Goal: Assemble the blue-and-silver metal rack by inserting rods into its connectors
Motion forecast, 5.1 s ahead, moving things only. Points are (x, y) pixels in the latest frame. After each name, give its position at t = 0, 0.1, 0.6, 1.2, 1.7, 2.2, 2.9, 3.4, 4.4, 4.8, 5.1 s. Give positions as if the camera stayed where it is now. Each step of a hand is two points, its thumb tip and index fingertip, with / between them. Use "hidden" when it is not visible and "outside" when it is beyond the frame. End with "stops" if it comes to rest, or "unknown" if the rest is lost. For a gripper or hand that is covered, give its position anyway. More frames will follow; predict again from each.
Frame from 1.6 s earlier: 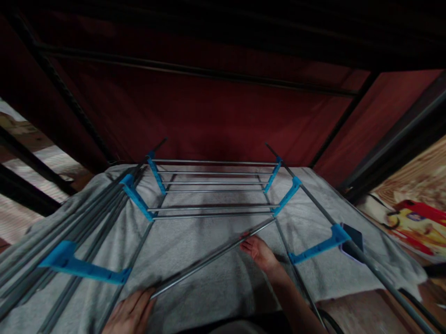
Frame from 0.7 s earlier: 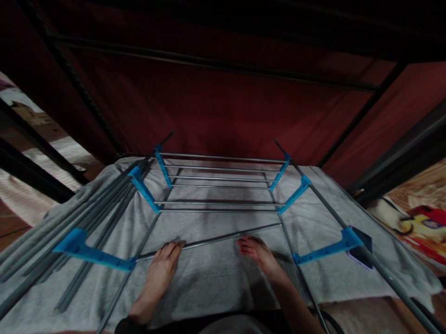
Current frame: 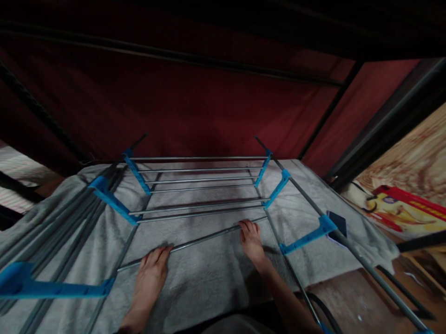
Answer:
left hand: (160, 261)/(172, 248) (162, 259)/(173, 246) (182, 252)/(185, 242) (194, 247)/(198, 243) (195, 248)/(199, 242) (201, 247)/(203, 242) (205, 247)/(207, 242) (204, 245)/(207, 240) (198, 244)/(200, 237) stops
right hand: (244, 233)/(237, 224) (243, 231)/(237, 225) (243, 231)/(238, 229) (244, 232)/(238, 229) (240, 233)/(235, 231) (235, 237)/(234, 235) (236, 240)/(234, 236) (241, 236)/(238, 230) (257, 224)/(261, 215) (258, 223)/(262, 216) (264, 220)/(262, 216)

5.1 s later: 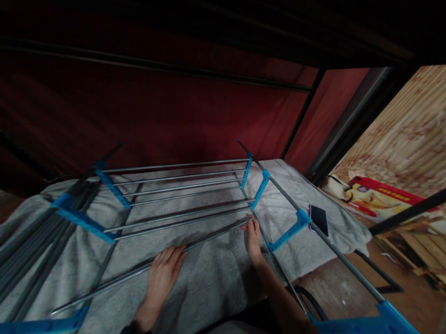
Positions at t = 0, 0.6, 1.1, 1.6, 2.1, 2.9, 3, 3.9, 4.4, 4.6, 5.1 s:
silver metal rod: (181, 249) (182, 250) (185, 247) (185, 248) (181, 241) (182, 232) (182, 231) (187, 222) (187, 219) stops
left hand: (184, 256)/(186, 248) (186, 256)/(188, 248) (188, 256)/(189, 246) (185, 254)/(186, 248) (182, 249)/(182, 241) (186, 237)/(187, 230) (186, 237)/(188, 230) (190, 228)/(190, 221) (190, 225)/(191, 219) stops
right hand: (250, 222)/(249, 217) (252, 218)/(250, 221) (250, 216)/(252, 223) (250, 217)/(251, 216) (251, 210)/(252, 214) (250, 200)/(251, 203) (250, 200)/(252, 204) (251, 193)/(253, 198) stops

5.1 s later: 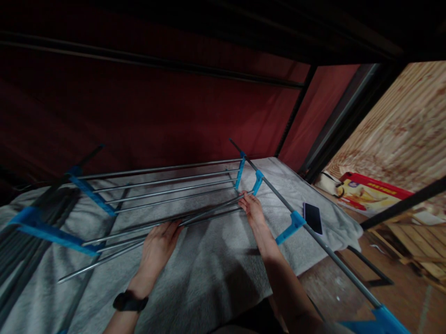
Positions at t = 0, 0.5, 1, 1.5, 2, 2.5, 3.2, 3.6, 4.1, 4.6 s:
silver metal rod: (178, 224) (176, 222) (180, 220) (176, 219) (174, 219) (180, 215) (184, 213) stops
left hand: (181, 230)/(181, 222) (180, 224)/(180, 219) (181, 223)/(183, 218) (153, 231)/(157, 221) (50, 258)/(42, 257) (16, 239)/(68, 230) (14, 237)/(65, 232) (12, 240)/(63, 234) (15, 242)/(66, 233) (15, 242)/(68, 233)
right hand: (245, 194)/(246, 197) (235, 202)/(235, 203) (212, 212)/(212, 211) (207, 208)/(207, 207) (208, 207)/(208, 207) stops

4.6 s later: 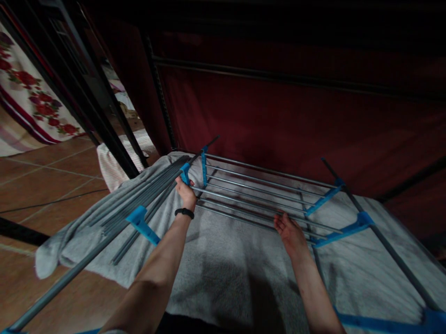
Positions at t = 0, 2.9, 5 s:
silver metal rod: (259, 207) (250, 202) (258, 206)
right hand: (284, 214)/(282, 215) (296, 216)/(293, 216) (334, 242)/(349, 234)

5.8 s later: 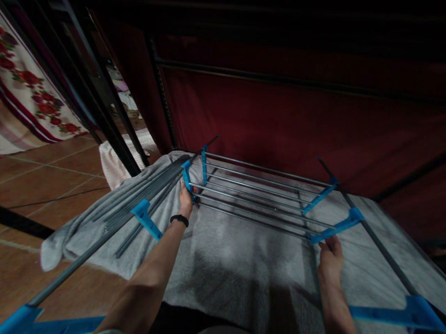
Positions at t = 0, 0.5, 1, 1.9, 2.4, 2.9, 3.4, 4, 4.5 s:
left hand: (183, 183)/(194, 189) (183, 183)/(192, 191) (182, 184)/(193, 191) (183, 186)/(188, 185) (189, 183)/(192, 186) (189, 183)/(192, 186) (189, 183)/(192, 187) (189, 196)/(185, 190) (201, 222)/(202, 215)

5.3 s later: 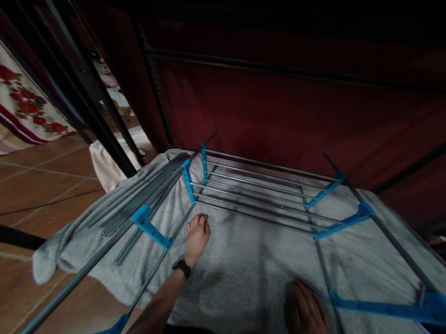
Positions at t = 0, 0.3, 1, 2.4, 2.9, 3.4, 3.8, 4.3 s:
left hand: (206, 224)/(210, 219) (207, 224)/(210, 218) (206, 224)/(209, 218) (208, 222)/(208, 216) (207, 224)/(209, 218) (206, 225)/(209, 221) (204, 225)/(209, 221) (203, 233)/(208, 228)
right hand: (294, 307)/(291, 288) (295, 310)/(288, 294) (298, 306)/(290, 300) (299, 300)/(293, 280) (299, 296)/(294, 277) (292, 274)/(289, 265) (237, 235)/(233, 229) (236, 241)/(229, 236)

